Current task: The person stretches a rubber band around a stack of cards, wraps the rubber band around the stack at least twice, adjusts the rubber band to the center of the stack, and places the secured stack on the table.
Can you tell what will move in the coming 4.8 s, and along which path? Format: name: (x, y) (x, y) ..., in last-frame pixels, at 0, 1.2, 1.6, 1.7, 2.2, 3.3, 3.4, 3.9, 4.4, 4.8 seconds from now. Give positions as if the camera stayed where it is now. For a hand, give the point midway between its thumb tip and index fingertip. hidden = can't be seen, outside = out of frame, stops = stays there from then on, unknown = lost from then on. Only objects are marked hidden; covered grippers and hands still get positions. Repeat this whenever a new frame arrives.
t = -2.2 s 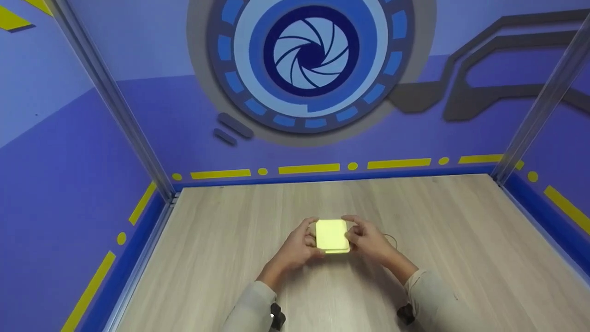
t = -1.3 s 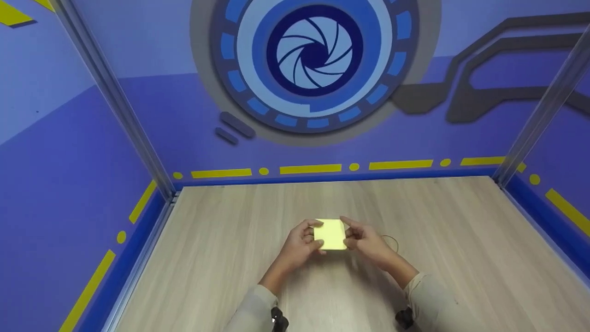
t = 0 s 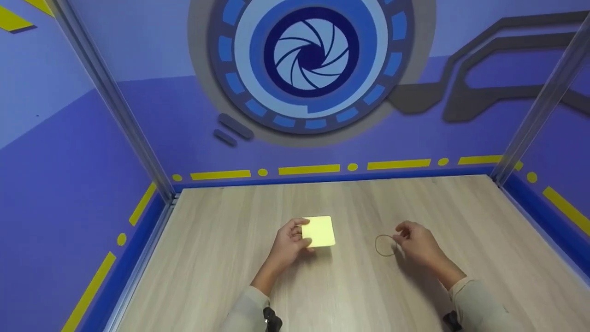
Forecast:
stack of yellow cards: (318, 231) (318, 232) (316, 231) (316, 231) (318, 229) (325, 233) (325, 232) (322, 224) (306, 213) (307, 214)
thin brown rubber band: (386, 245) (387, 243) (379, 232) (378, 231) (368, 231) (333, 227) (333, 226) (327, 222) (314, 222) (312, 219)
left hand: (313, 234) (313, 235) (310, 234) (311, 234) (313, 232) (320, 234) (319, 234) (313, 224) (298, 219) (300, 222)
right hand: (397, 238) (387, 243) (382, 229) (379, 227) (366, 227) (334, 226) (333, 229) (330, 237) (335, 261) (323, 245)

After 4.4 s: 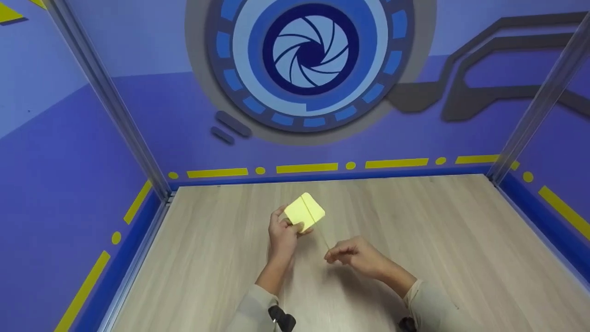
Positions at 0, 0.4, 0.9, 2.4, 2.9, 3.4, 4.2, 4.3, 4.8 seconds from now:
stack of yellow cards: (304, 212) (305, 213) (305, 209) (319, 233) (324, 239) (326, 229) (301, 212) (300, 212) (306, 218)
thin brown rubber band: (313, 220) (311, 218) (310, 206) (338, 234) (338, 234) (336, 224) (306, 219) stops
left hand: (297, 218) (298, 221) (298, 216) (313, 230) (320, 234) (319, 229) (294, 220) (293, 220) (298, 224)
right hand: (333, 260) (322, 244) (329, 228) (342, 239) (337, 232) (329, 234) (328, 247) (326, 250) (319, 240)

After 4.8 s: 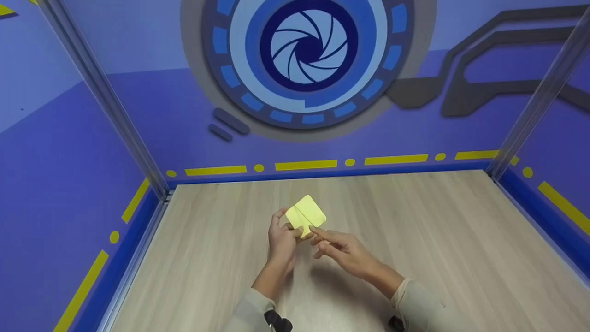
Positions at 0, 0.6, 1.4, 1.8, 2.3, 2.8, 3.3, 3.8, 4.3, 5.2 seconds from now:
stack of yellow cards: (305, 216) (301, 212) (301, 212) (300, 214) (307, 215) (322, 233) (318, 229) (319, 224) (321, 226) (325, 232)
thin brown rubber band: (306, 219) (307, 205) (307, 208) (306, 207) (310, 214) (327, 234) (326, 228) (326, 223) (329, 225) (333, 232)
left hand: (297, 221) (293, 219) (291, 218) (292, 221) (299, 219) (316, 230) (312, 228) (311, 227) (313, 226) (318, 231)
right hand: (318, 238) (330, 221) (326, 230) (335, 220) (330, 223) (331, 230) (331, 236) (334, 234) (344, 229) (342, 221)

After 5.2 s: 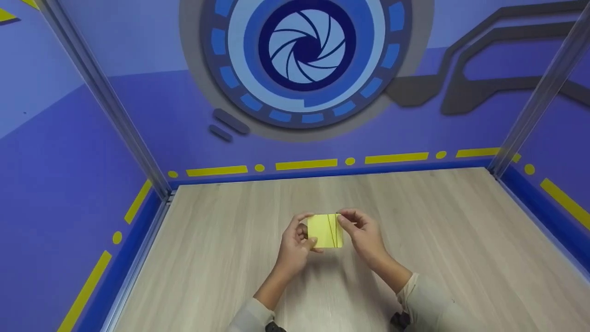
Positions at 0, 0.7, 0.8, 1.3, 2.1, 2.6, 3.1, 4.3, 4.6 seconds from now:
right hand: (342, 220) (340, 222) (342, 222) (339, 224) (339, 224) (339, 223) (337, 241) (335, 240) (330, 242)

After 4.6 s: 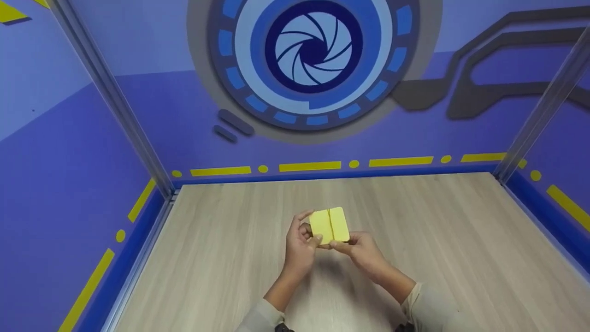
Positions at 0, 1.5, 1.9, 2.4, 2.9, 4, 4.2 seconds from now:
stack of yellow cards: (329, 226) (330, 231) (327, 227) (322, 226) (327, 228) (330, 246) (329, 249)
thin brown rubber band: (331, 225) (331, 231) (328, 226) (324, 225) (328, 227) (332, 246) (332, 249)
left hand: (320, 227) (322, 230) (319, 227) (314, 228) (319, 229) (327, 256) (325, 258)
right hand: (333, 245) (336, 230) (332, 240) (330, 242) (333, 246) (341, 260) (343, 264)

